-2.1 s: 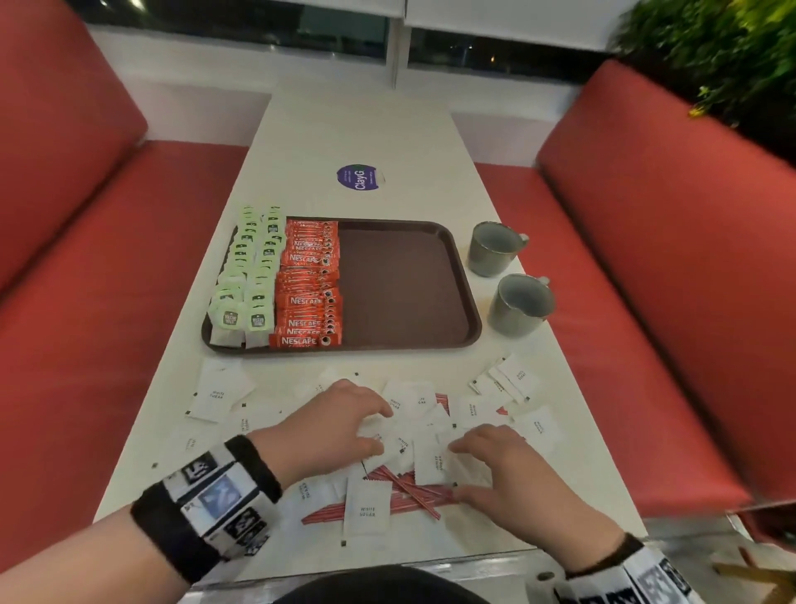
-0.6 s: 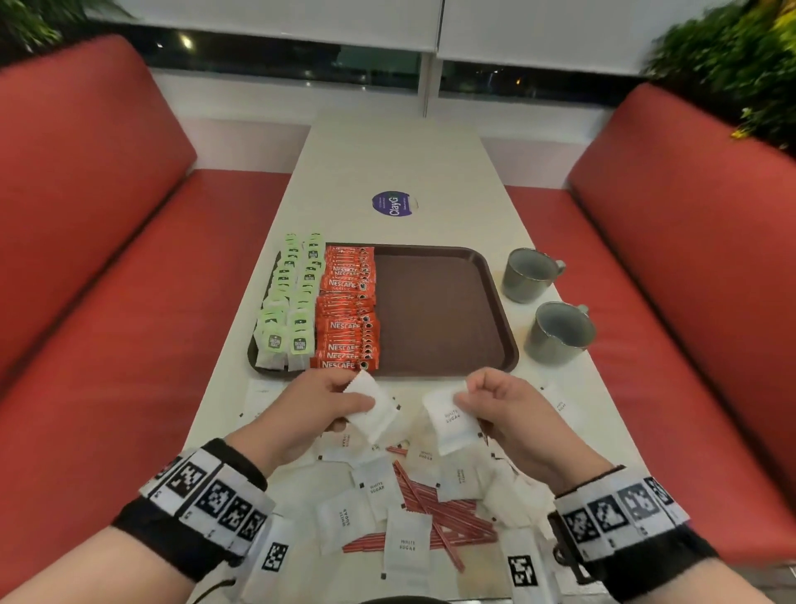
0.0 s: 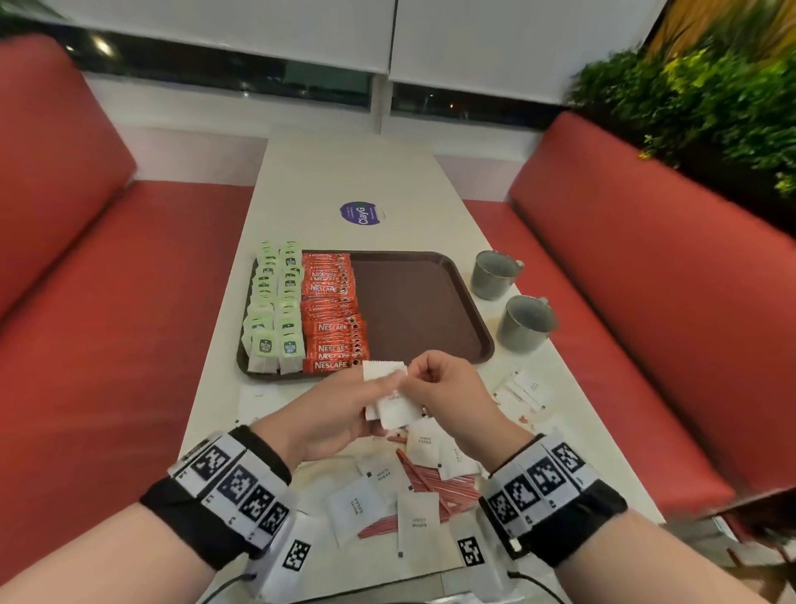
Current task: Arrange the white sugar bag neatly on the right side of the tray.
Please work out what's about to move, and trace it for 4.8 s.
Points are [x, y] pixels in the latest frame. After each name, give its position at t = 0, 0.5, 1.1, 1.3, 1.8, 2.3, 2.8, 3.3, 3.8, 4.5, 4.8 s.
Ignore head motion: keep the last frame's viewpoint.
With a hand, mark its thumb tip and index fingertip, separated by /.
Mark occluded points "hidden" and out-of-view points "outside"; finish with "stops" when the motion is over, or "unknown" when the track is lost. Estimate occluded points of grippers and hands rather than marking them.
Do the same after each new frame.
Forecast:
white sugar packet: [398, 405] [304, 439] hidden hidden hidden hidden hidden hidden hidden [317, 294] [311, 303]
white sugar packet: [419, 523] [414, 517] [401, 460] [371, 431] [274, 444] [307, 425] [327, 341] [300, 306] [306, 308] [345, 273] [370, 264]
white sugar packet: [357, 508] [357, 508] [352, 508] [350, 508] [346, 508] [375, 426] [373, 338] [378, 248] [363, 254] stops
left hand: [403, 367]/[419, 379] [311, 421]/[331, 420] [403, 413]/[429, 441] [393, 425]/[401, 428] [305, 427]/[310, 420] [343, 423]/[342, 412] [348, 333]/[353, 334] [307, 300]/[316, 293] [313, 302]/[320, 295] [328, 286]/[330, 277] [319, 302]/[321, 285]
right hand: [396, 378]/[407, 384] [406, 538]/[403, 474] [406, 440]/[417, 442] [397, 403]/[400, 398] [352, 506]/[346, 464] [391, 431]/[405, 427] [377, 346]/[385, 344] [387, 258]/[388, 253] [368, 258]/[373, 254] [355, 272]/[360, 271] [378, 260]/[381, 260]

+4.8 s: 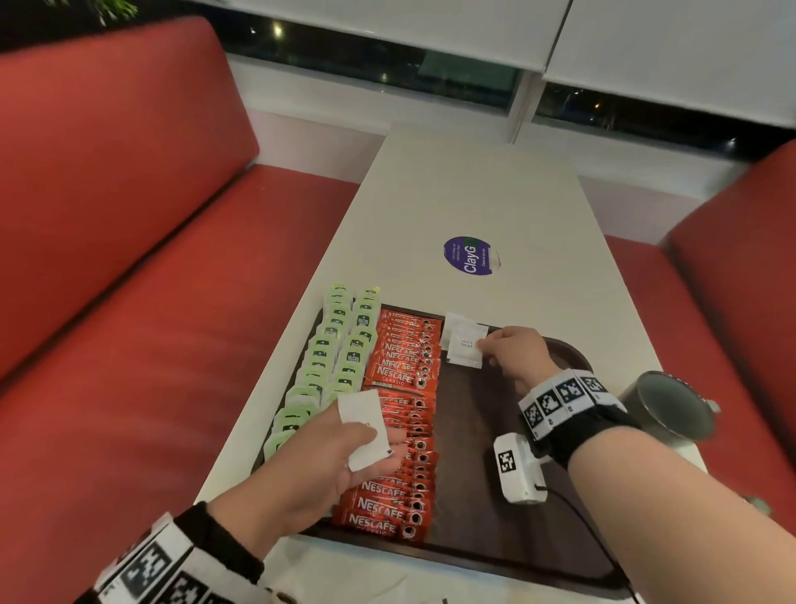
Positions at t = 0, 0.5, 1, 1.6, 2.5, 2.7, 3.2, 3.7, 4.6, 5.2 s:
white sugar packet: hidden hidden [387, 418] [373, 421] [469, 368] [458, 369] [456, 375] stops
white sugar packet: [364, 428] [372, 426] [427, 399] [456, 354] [449, 357] hidden hidden hidden hidden hidden
white sugar packet: hidden hidden hidden hidden hidden hidden outside outside outside [483, 553]
left hand: [377, 429]/[386, 401] [391, 425]/[394, 400] [411, 413]/[419, 394] [380, 413]/[386, 390] [344, 428]/[347, 421] [268, 491]/[270, 482] outside/[233, 603] outside outside outside
right hand: [479, 343]/[484, 348] [440, 349]/[440, 359] [438, 396]/[444, 395] [467, 352]/[470, 350] [480, 379]/[482, 385] [468, 375]/[473, 382] outside outside outside [505, 541]/[493, 535]

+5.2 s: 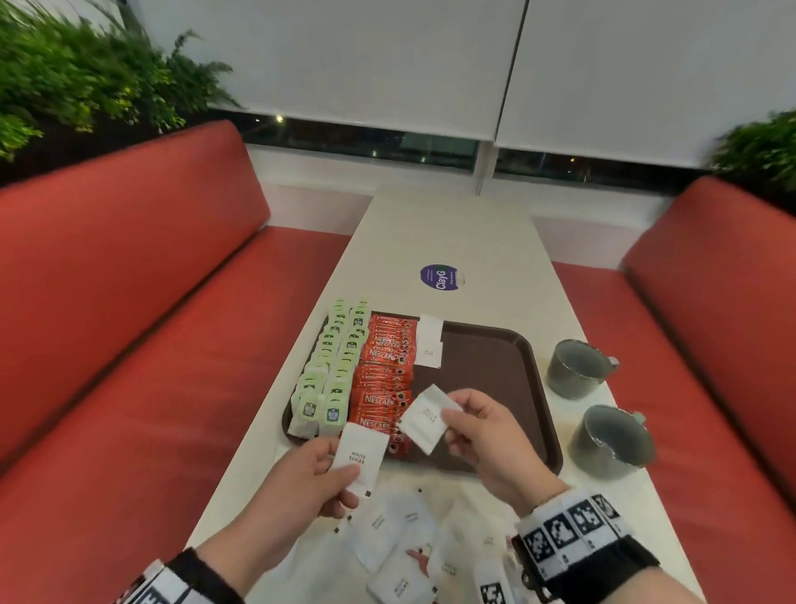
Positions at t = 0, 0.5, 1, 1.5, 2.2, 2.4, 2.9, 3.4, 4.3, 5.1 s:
white sugar packet: [428, 417] [432, 361] [428, 365] [421, 351] hidden hidden hidden hidden hidden hidden
white sugar packet: [359, 457] [359, 420] [359, 411] [391, 383] [428, 374] stops
white sugar packet: hidden hidden hidden hidden [285, 487] [285, 487] [289, 469] [292, 487] [443, 443] [428, 390]
white sugar packet: hidden hidden hidden hidden hidden hidden hidden [276, 492] [395, 422] [366, 386]
left hand: [354, 470]/[362, 455] [351, 429]/[361, 417] [350, 416]/[360, 407] [379, 395]/[385, 386] [234, 470]/[237, 463] [236, 506]/[232, 491] [285, 488]/[269, 460] [278, 476]/[281, 466] [391, 420]/[393, 421] [358, 389]/[364, 386]
right hand: [444, 416]/[435, 410] [440, 354]/[445, 350] [435, 351]/[444, 350] [397, 386]/[401, 389] [436, 363]/[444, 374] [370, 376]/[373, 375] [282, 490]/[308, 475] [292, 492]/[310, 477] [439, 447]/[453, 456] [434, 386]/[443, 387]

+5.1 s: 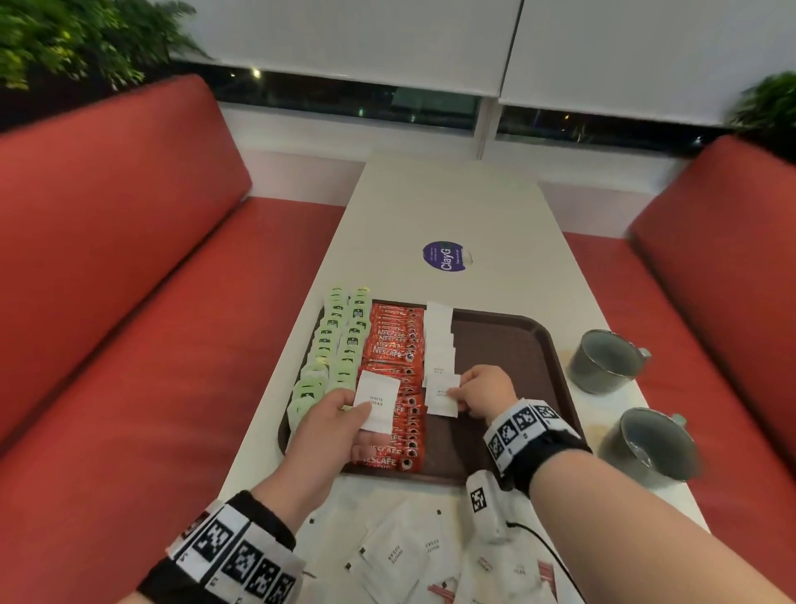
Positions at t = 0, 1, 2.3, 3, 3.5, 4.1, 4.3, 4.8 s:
white sugar packet: [376, 402] [457, 394] [426, 417] [426, 417] hidden hidden hidden hidden
white sugar packet: hidden [297, 508] [278, 531] [299, 530] [445, 414] [441, 437] stops
white sugar packet: [270, 591] [270, 591] [270, 591] [270, 591] [266, 578] [264, 576] [324, 520] [431, 490]
left hand: [366, 404]/[373, 399] [330, 425]/[327, 420] outside/[247, 562] [238, 594]/[274, 538] [267, 587]/[265, 553] [263, 565]/[254, 557] [312, 516]/[307, 510] [412, 513]/[405, 498]
right hand: [447, 387]/[458, 388] [466, 396]/[467, 397] [309, 535]/[300, 519] [315, 524]/[307, 499] [454, 406]/[458, 398] [412, 411]/[421, 396] [372, 515]/[372, 505] [433, 500]/[441, 509]

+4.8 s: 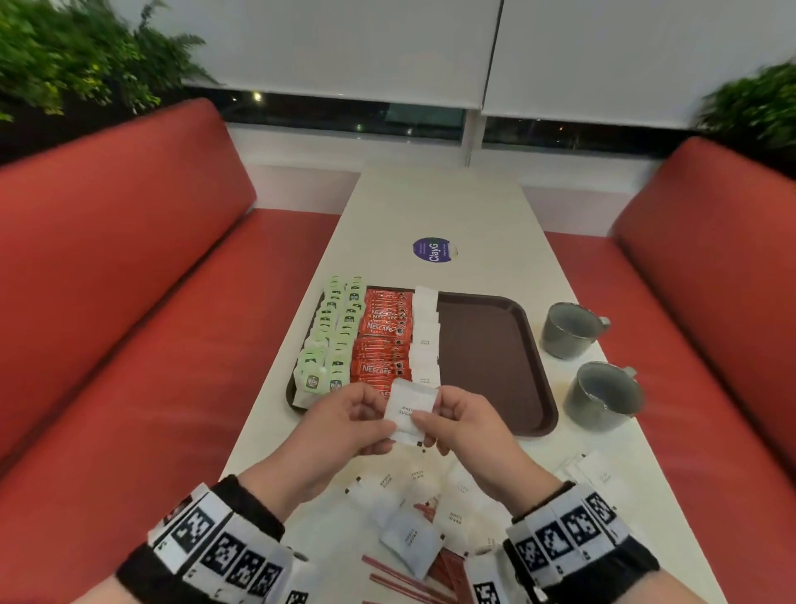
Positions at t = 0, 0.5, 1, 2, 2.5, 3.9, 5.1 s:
white sugar packet: [409, 411] [427, 393] stops
white sugar packet: hidden hidden hidden hidden [397, 458] [402, 417] [425, 361]
white sugar packet: hidden hidden hidden [389, 473] [361, 471] [332, 444] [332, 421]
white sugar packet: hidden hidden hidden hidden [361, 478] [334, 457] [333, 436]
left hand: [394, 426]/[388, 414] [297, 476]/[294, 469] [297, 478]/[294, 471] [394, 482]/[399, 448] [361, 461]/[354, 446] [336, 446]/[338, 432] [332, 419]/[340, 399]
right hand: [412, 419]/[417, 423] [439, 385]/[446, 399] [434, 383]/[445, 392] [392, 481]/[396, 437] [393, 487]/[398, 432] [411, 418]/[412, 421] [432, 370]/[431, 356]

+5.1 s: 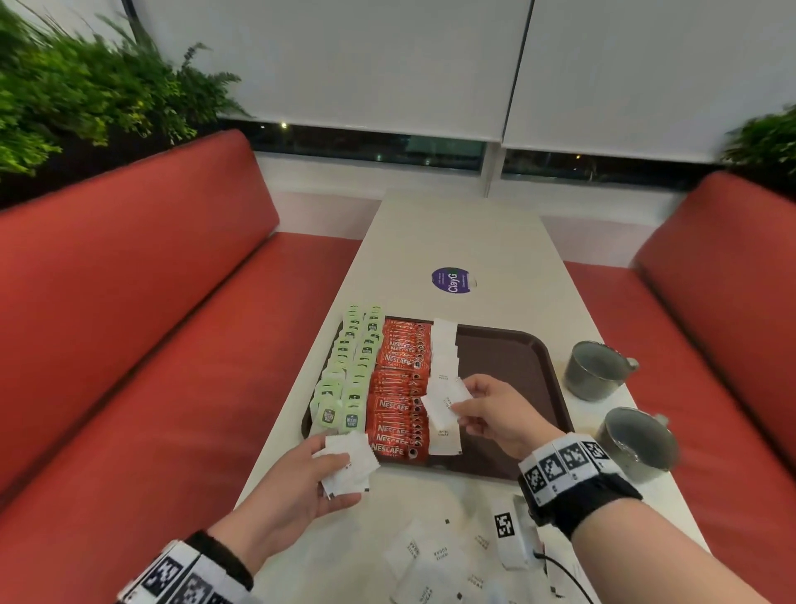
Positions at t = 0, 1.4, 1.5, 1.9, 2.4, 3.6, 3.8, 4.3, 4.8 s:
white sugar packet: [445, 401] [446, 438] [445, 437] hidden hidden hidden hidden hidden hidden
white sugar packet: [348, 462] [359, 455] [364, 450] [399, 445] [436, 417] [443, 442] [444, 441] hidden hidden
white sugar packet: [348, 478] [359, 471] [363, 467] [398, 462] [396, 432] [399, 426] [406, 425] [445, 440] [441, 440]
left hand: [349, 459]/[357, 437] [358, 451]/[364, 433] [362, 445]/[369, 430] [399, 441]/[406, 429] [400, 434]/[403, 413] [397, 421]/[403, 408] [405, 422]/[410, 408] [395, 429]/[393, 424] [371, 447]/[370, 444]
right hand: [452, 410]/[451, 396] [450, 439]/[462, 433] [450, 428]/[460, 424] [410, 447]/[425, 448] [434, 423]/[436, 419] [445, 436]/[448, 421] [438, 400]/[446, 401] [453, 441]/[463, 441] [447, 431]/[464, 412]

